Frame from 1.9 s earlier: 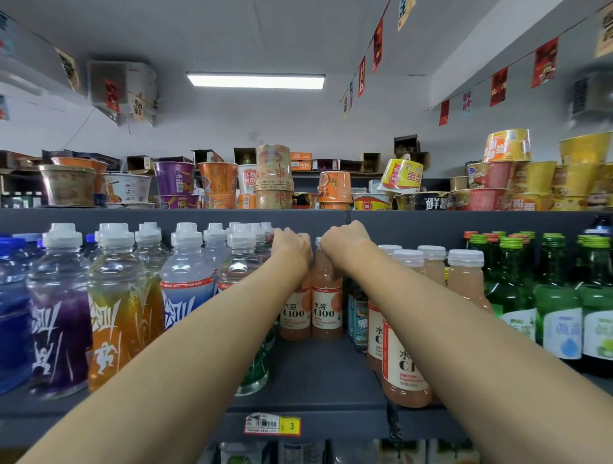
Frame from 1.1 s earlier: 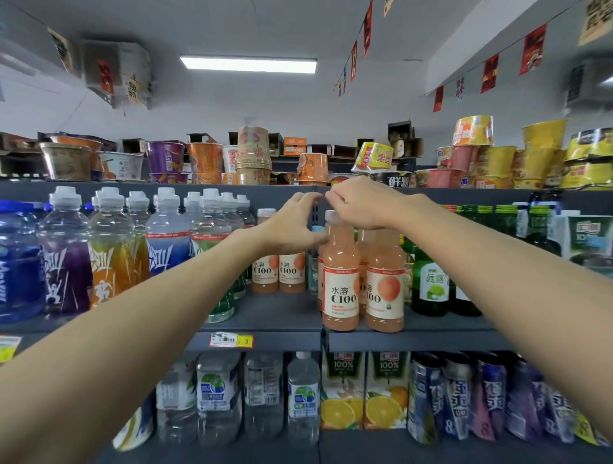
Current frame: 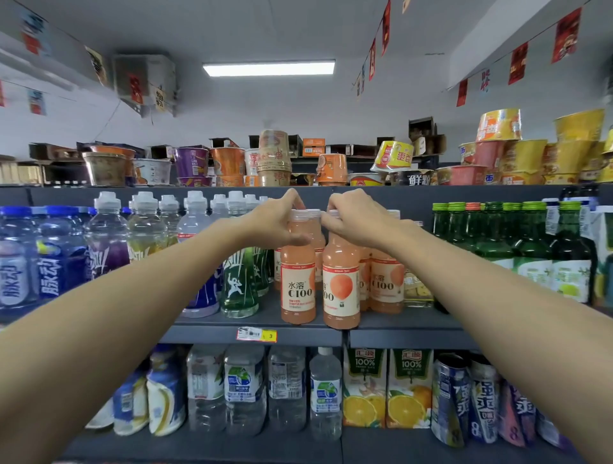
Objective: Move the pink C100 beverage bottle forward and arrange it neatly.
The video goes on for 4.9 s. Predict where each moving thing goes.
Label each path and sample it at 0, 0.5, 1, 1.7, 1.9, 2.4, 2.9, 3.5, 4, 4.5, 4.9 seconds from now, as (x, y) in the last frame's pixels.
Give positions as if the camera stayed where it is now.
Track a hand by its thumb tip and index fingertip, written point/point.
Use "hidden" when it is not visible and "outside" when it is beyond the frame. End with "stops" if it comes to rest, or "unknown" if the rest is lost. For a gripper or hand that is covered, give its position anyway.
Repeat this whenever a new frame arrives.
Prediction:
pink C100 bottle: (298, 269) (284, 269) (279, 265) (277, 260) (278, 259) (276, 256) (281, 255) (281, 255) (281, 255) hidden hidden
pink C100 bottle: (341, 274) (316, 269) (309, 262) (306, 257) (306, 256) (306, 254) stops
pink C100 bottle: (363, 268) (363, 268) (363, 268) (363, 268) (363, 268) (363, 268) (363, 268) (353, 264) (303, 266) (282, 267) (282, 266)
pink C100 bottle: (387, 268) (387, 268) (387, 268) (387, 268) (387, 268) (387, 268) (387, 268) (386, 263) (336, 266) (313, 267) (317, 265)
left hand: (311, 241)/(302, 211) (290, 261)/(287, 210) (285, 268)/(285, 212) (283, 262)/(283, 216) (281, 261)/(285, 214) (277, 257)/(282, 211) (337, 241)/(329, 200) (371, 262)/(359, 205) (316, 265)/(311, 208) (298, 273)/(272, 213) (289, 321)/(272, 272)
right hand: (320, 213)/(330, 216) (305, 247)/(313, 211) (298, 257)/(309, 214) (313, 256)/(308, 208) (315, 254)/(309, 208) (321, 249)/(311, 209) (349, 232)/(354, 209) (372, 251)/(383, 205) (322, 252)/(332, 205) (297, 270)/(327, 214) (303, 318)/(322, 287)

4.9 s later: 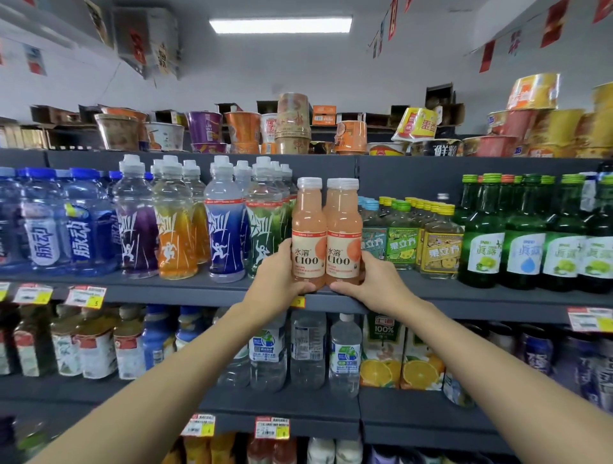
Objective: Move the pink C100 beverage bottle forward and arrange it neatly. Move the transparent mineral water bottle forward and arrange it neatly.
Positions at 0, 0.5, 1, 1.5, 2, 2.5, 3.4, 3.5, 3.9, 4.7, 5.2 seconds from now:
small clear water bottle with blue label: (346, 356) (346, 356) (346, 356) (346, 356) (346, 356) (346, 356) (346, 356) (344, 352) (357, 360) (369, 363) (364, 364)
left hand: (316, 288)/(299, 241) (315, 284)/(295, 256) (314, 281)/(294, 252) (314, 280)/(293, 251) (311, 277)/(293, 255) (310, 278)/(287, 259) (308, 371)/(292, 357) (309, 372)/(291, 358) (325, 376)/(293, 377) (329, 389)/(297, 378) (311, 399)/(297, 370)
right hand: (330, 286)/(347, 257) (333, 287)/(347, 260) (334, 285)/(347, 262) (332, 284)/(345, 262) (329, 283)/(341, 262) (330, 283)/(345, 263) (329, 372)/(364, 364) (326, 370)/(364, 366) (343, 382)/(372, 377) (356, 386)/(382, 378) (347, 395)/(375, 376)

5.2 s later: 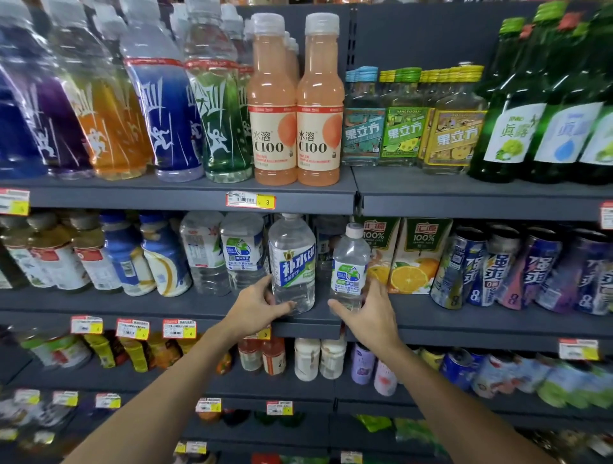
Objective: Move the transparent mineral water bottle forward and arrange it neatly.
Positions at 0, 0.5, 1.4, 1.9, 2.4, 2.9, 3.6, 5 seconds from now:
small clear water bottle with blue label: (350, 270) (346, 270) (341, 269) (340, 269) (336, 269) stops
left hand: (292, 304)/(279, 277) (306, 298)/(278, 274) (321, 303)/(279, 299) (303, 313)/(293, 277) (297, 315)/(276, 282) (302, 311)/(276, 287) (303, 312)/(279, 288) (212, 279)/(199, 273)
right hand: (329, 299)/(360, 281) (330, 301)/(362, 290) (326, 306)/(352, 282) (332, 312)/(353, 277) (325, 314)/(346, 283) (328, 313)/(344, 284) (328, 312)/(343, 286) (282, 287)/(309, 294)

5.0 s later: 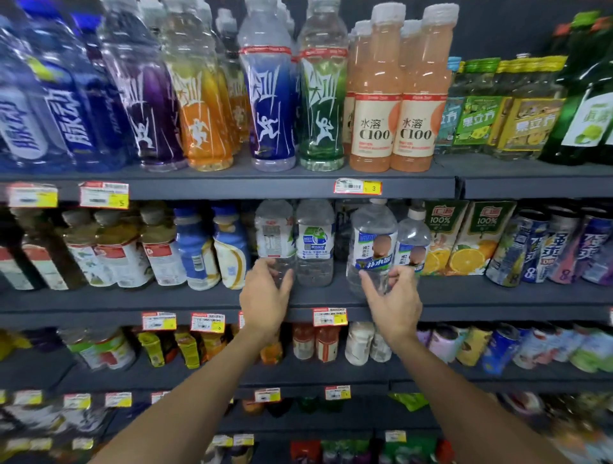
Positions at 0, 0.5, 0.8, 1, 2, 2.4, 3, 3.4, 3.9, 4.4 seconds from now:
large clear water bottle with blue label: (314, 242) (314, 242) (316, 241) (316, 242) (316, 251) (314, 249) (321, 253) stops
left hand: (289, 269)/(274, 264) (283, 262)/(247, 254) (290, 257)/(249, 252) (290, 257)/(253, 255) (290, 270)/(257, 272) (290, 273)/(256, 272) (289, 287)/(246, 277) (286, 290)/(261, 268) (285, 303)/(268, 262) (276, 302)/(271, 259)
right hand: (363, 273)/(389, 278) (304, 268)/(340, 261) (294, 263)/(337, 262) (297, 267)/(336, 267) (316, 283)/(332, 283) (298, 282)/(341, 264) (304, 298)/(343, 286) (310, 300)/(343, 288) (315, 298)/(343, 287) (318, 296)/(344, 285)

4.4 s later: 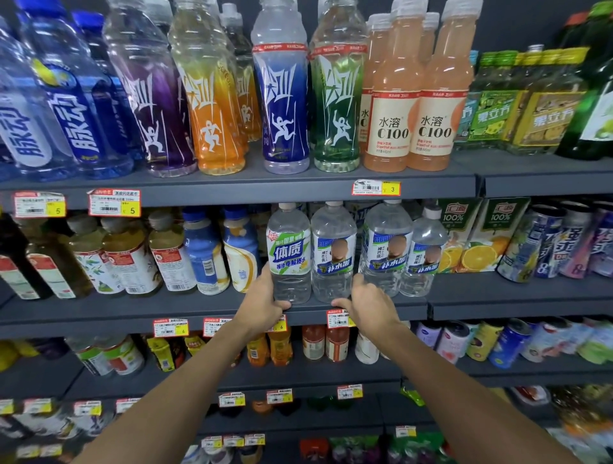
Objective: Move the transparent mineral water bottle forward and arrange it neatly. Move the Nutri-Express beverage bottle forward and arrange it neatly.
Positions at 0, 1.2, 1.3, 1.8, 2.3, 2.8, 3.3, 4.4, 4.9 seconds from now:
blue and cream Nutri-Express bottle: (204, 253) (204, 253) (204, 253) (204, 253) (204, 253) (204, 253) (205, 251) (196, 264) (201, 263)
left hand: (290, 305)/(282, 262) (297, 302)/(279, 264) (296, 302)/(278, 264) (294, 302)/(278, 262) (258, 289)/(241, 275) (194, 289)/(186, 283) (220, 276)/(197, 289) (200, 297)/(185, 281) (206, 297)/(198, 286)
right hand: (332, 298)/(357, 286) (332, 298)/(357, 284) (332, 298)/(357, 283) (332, 299)/(357, 284) (324, 309)/(350, 314) (243, 299)/(265, 306) (229, 277)/(261, 279) (225, 297)/(259, 290) (234, 295)/(251, 282)

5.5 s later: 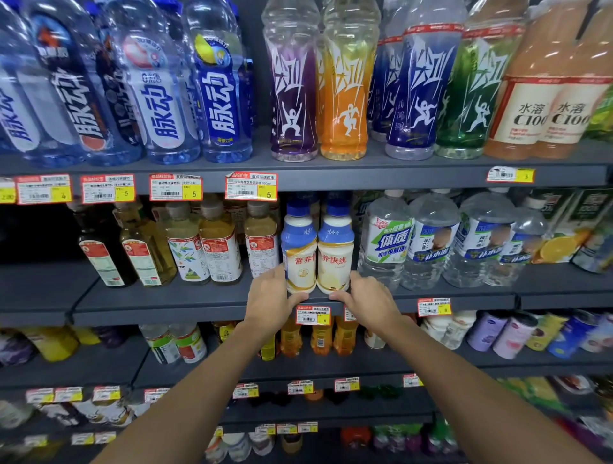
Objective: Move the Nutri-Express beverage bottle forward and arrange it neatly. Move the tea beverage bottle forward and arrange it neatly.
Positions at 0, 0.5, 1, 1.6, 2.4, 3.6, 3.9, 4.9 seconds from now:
amber tea bottle with red and white label: (219, 242) (219, 242) (219, 242) (219, 242) (219, 242) (219, 242) (221, 243) (214, 254)
amber tea bottle with red and white label: (262, 241) (262, 241) (262, 241) (262, 241) (262, 241) (262, 241) (262, 240) (260, 256)
left hand: (307, 292)/(287, 270) (307, 290)/(287, 267) (307, 291)/(287, 271) (305, 293)/(287, 272) (304, 292)/(289, 270) (236, 264)/(204, 268) (243, 269)/(209, 270) (223, 285)/(202, 269)
right hand: (330, 290)/(351, 281) (325, 290)/(352, 283) (329, 290)/(348, 279) (338, 294)/(351, 288) (338, 290)/(352, 287) (248, 271)/(275, 282) (249, 267)/(273, 277) (248, 286)/(274, 281)

